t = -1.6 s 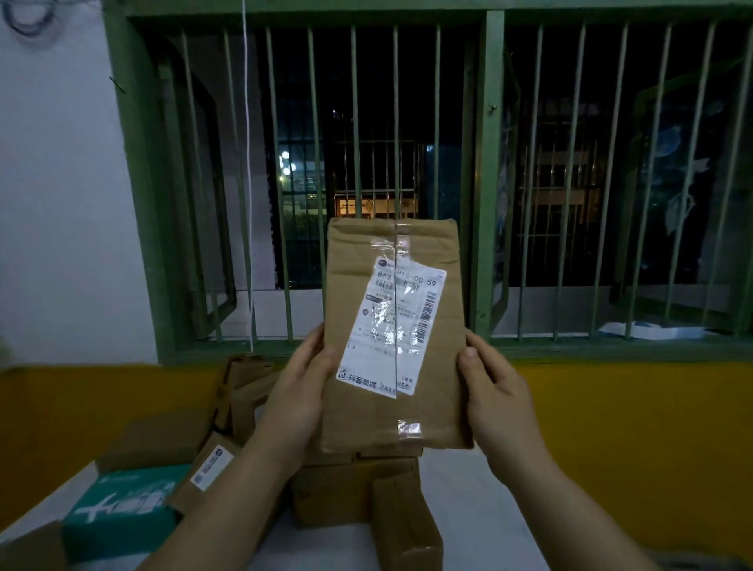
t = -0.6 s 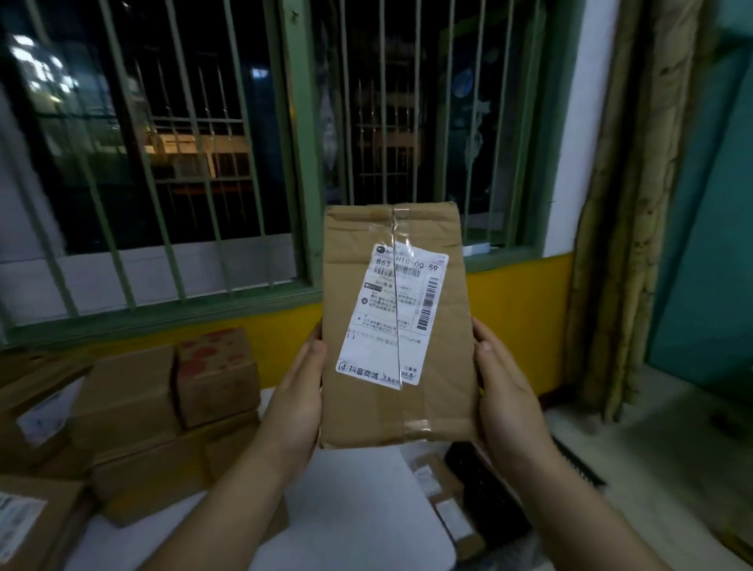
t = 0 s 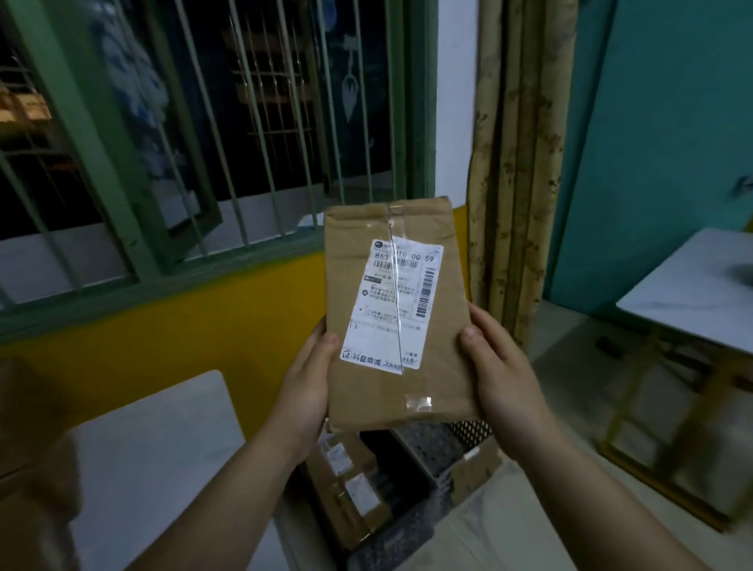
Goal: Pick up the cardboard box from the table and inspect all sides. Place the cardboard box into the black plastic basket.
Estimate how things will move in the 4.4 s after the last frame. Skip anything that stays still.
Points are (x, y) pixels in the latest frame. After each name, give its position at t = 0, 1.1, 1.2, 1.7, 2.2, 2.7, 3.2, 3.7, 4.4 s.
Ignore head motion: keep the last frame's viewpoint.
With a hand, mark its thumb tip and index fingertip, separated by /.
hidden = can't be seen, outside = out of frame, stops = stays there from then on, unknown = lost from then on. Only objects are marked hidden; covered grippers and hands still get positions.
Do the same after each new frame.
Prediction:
small cardboard box with split white label: (397, 313) (376, 328) (376, 347) (376, 442) (386, 457) (383, 470) (381, 480) (382, 473) (385, 472)
left hand: (330, 332)/(343, 312) (360, 341)/(352, 326) (364, 356)/(360, 341) (372, 452)/(362, 439) (386, 473)/(382, 457) (373, 505)/(354, 486) (376, 516)/(350, 495) (371, 514)/(351, 493) (366, 440)/(337, 424)
right hand: (460, 323)/(458, 296) (396, 316)/(395, 308) (395, 337)/(394, 325) (385, 438)/(387, 422) (385, 469)/(386, 448) (382, 492)/(383, 472) (380, 500)/(380, 493) (379, 496)/(380, 482) (380, 421)/(383, 412)

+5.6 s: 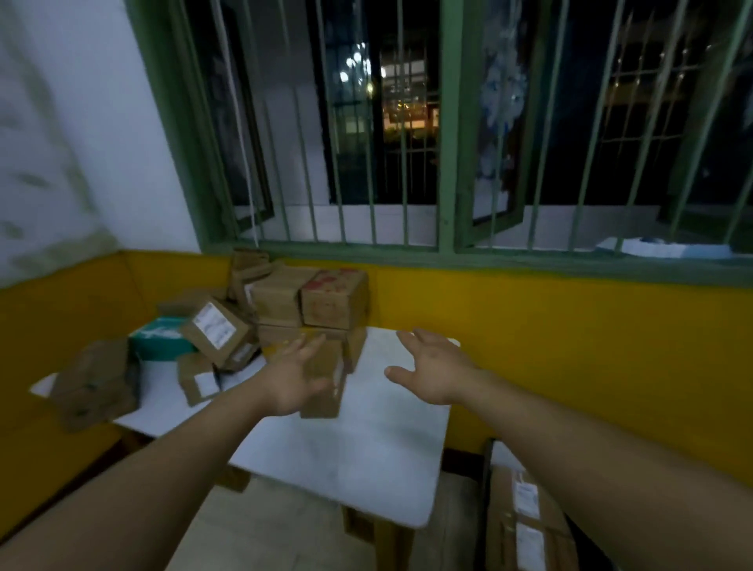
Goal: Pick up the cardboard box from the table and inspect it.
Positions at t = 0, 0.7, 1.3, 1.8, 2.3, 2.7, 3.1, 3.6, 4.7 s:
cardboard box with green leaf tape and red print: (96, 383) (96, 383) (96, 383) (88, 375) (102, 382) (109, 373) (90, 332) (145, 256) (159, 215)
left hand: (337, 374)/(323, 327) (142, 358)/(131, 321) (116, 333)/(99, 310) (62, 352)/(55, 334) (52, 371)/(43, 368) (63, 366)/(55, 355) (43, 335)/(36, 318) (93, 289)/(77, 257) (118, 236)/(117, 211)
right hand: (384, 366)/(400, 324) (204, 346)/(228, 314) (174, 322)/(190, 300) (103, 345)/(132, 326) (82, 370)/(126, 354) (83, 364)/(116, 358) (63, 333)/(93, 318) (120, 289)/(155, 264) (143, 226)/(153, 216)

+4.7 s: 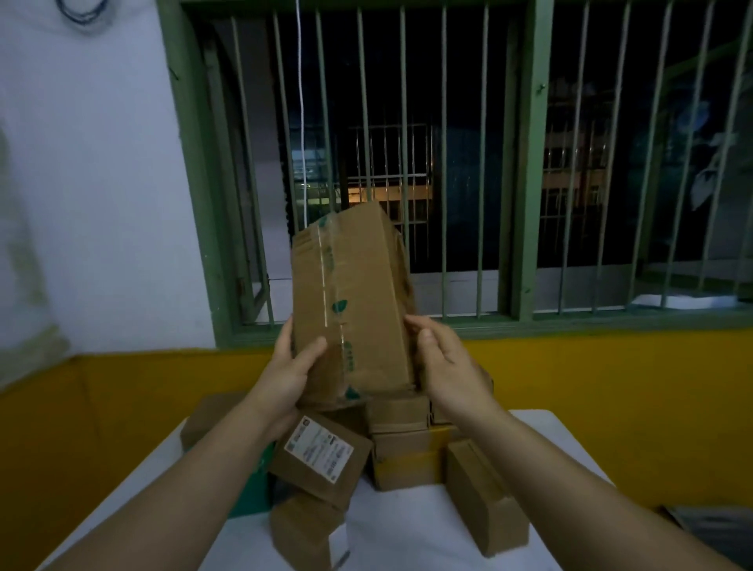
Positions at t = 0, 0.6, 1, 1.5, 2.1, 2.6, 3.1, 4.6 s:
cardboard box with green leaf tape and red print: (352, 306) (356, 307) (340, 316) (361, 309) (370, 309) (383, 317) (368, 311) (374, 320)
left hand: (329, 342)/(306, 306) (315, 339)/(316, 316) (314, 337)/(320, 327) (311, 330)/(306, 305) (330, 352)/(314, 307) (296, 333)/(299, 311) (295, 313)/(265, 270) (259, 334)/(259, 286)
right hand: (417, 326)/(405, 310) (368, 354)/(390, 314) (387, 336)/(388, 311) (374, 355)/(433, 313) (388, 346)/(420, 314) (415, 319)/(485, 264) (426, 335)/(453, 307) (482, 320)/(475, 282)

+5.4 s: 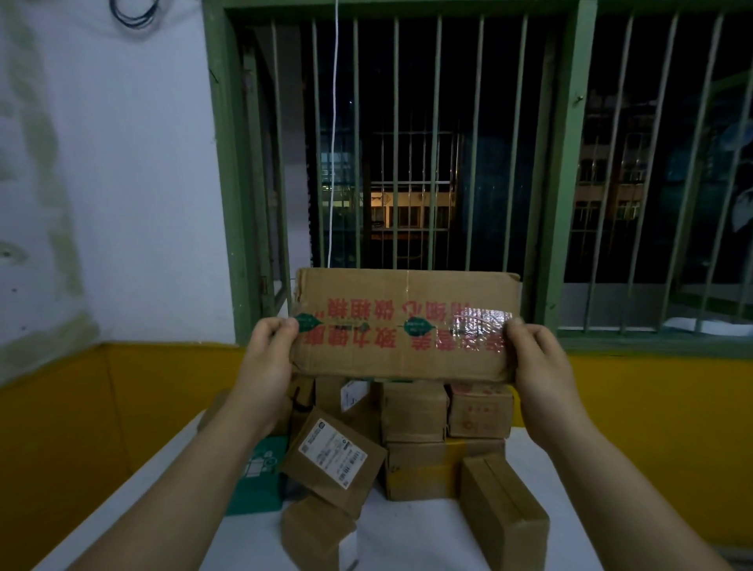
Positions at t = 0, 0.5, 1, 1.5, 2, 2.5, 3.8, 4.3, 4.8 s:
cardboard box with green leaf tape and red print: (405, 325) (401, 326) (404, 348) (407, 334) (406, 351) (404, 352) (381, 351) (408, 353) (397, 346)
left hand: (288, 317)/(301, 327) (277, 319)/(296, 329) (308, 324)/(305, 302) (284, 310)/(320, 311) (299, 320)/(325, 321) (285, 313)/(321, 318) (282, 334)/(273, 325) (368, 337)/(365, 309) (333, 326)/(368, 331)
right hand: (512, 317)/(497, 334) (521, 322)/(494, 333) (494, 325)/(492, 312) (527, 311)/(497, 313) (515, 311)/(484, 320) (518, 323)/(484, 332) (479, 342)/(468, 326) (465, 335)/(453, 317) (464, 335)/(445, 315)

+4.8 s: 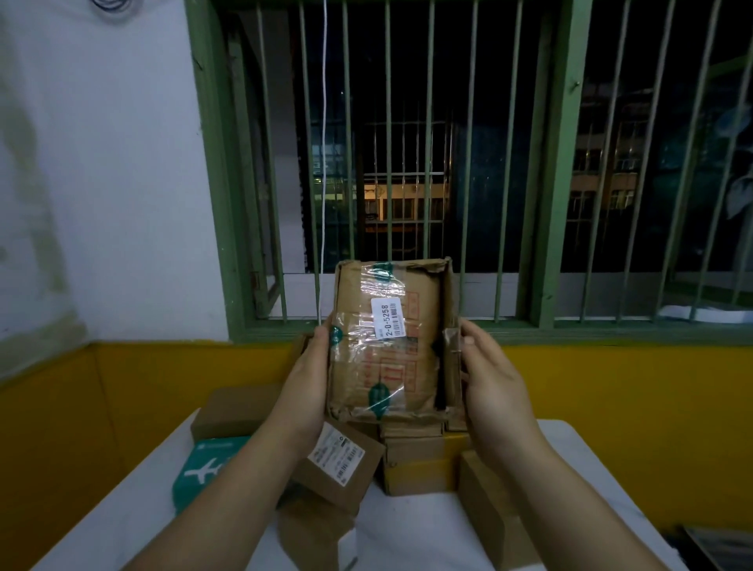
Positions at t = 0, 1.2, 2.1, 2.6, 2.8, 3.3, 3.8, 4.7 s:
cardboard box with green leaf tape and red print: (394, 343) (372, 334) (390, 323) (382, 326) (370, 322) (388, 322) (403, 339) (385, 326)
left hand: (326, 323)/(363, 327) (305, 333)/(318, 309) (287, 332)/(310, 335) (279, 335)/(303, 330) (244, 339)/(283, 332) (302, 346)/(295, 314) (372, 341)/(356, 307) (313, 319)/(354, 315)
right hand: (463, 329)/(444, 310) (432, 354)/(454, 326) (481, 345)/(491, 319) (498, 341)/(490, 327) (484, 338)/(495, 331) (488, 338)/(463, 331) (449, 350)/(440, 320) (452, 339)/(441, 316)

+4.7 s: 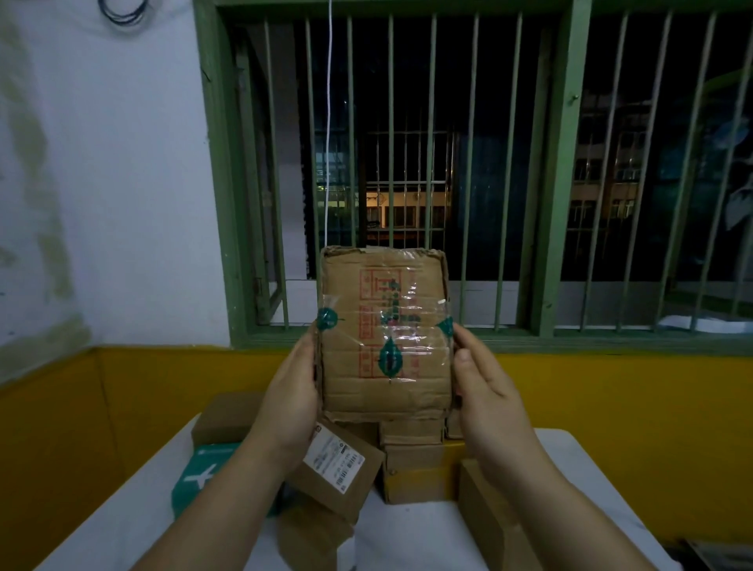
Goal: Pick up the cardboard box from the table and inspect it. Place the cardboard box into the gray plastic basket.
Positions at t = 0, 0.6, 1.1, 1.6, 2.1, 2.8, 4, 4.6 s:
cardboard box with green leaf tape and red print: (386, 333) (379, 332) (399, 330) (413, 335) (417, 329) (515, 381) outside outside
left hand: (316, 325)/(356, 322) (287, 327)/(336, 322) (273, 325)/(294, 317) (307, 338)/(336, 331) (313, 340)/(302, 304) (399, 376)/(380, 343) outside outside
right hand: (452, 346)/(441, 323) (453, 354)/(463, 325) (490, 359)/(506, 342) (513, 350)/(527, 318) (512, 357)/(539, 318) (639, 432)/(679, 385) outside outside

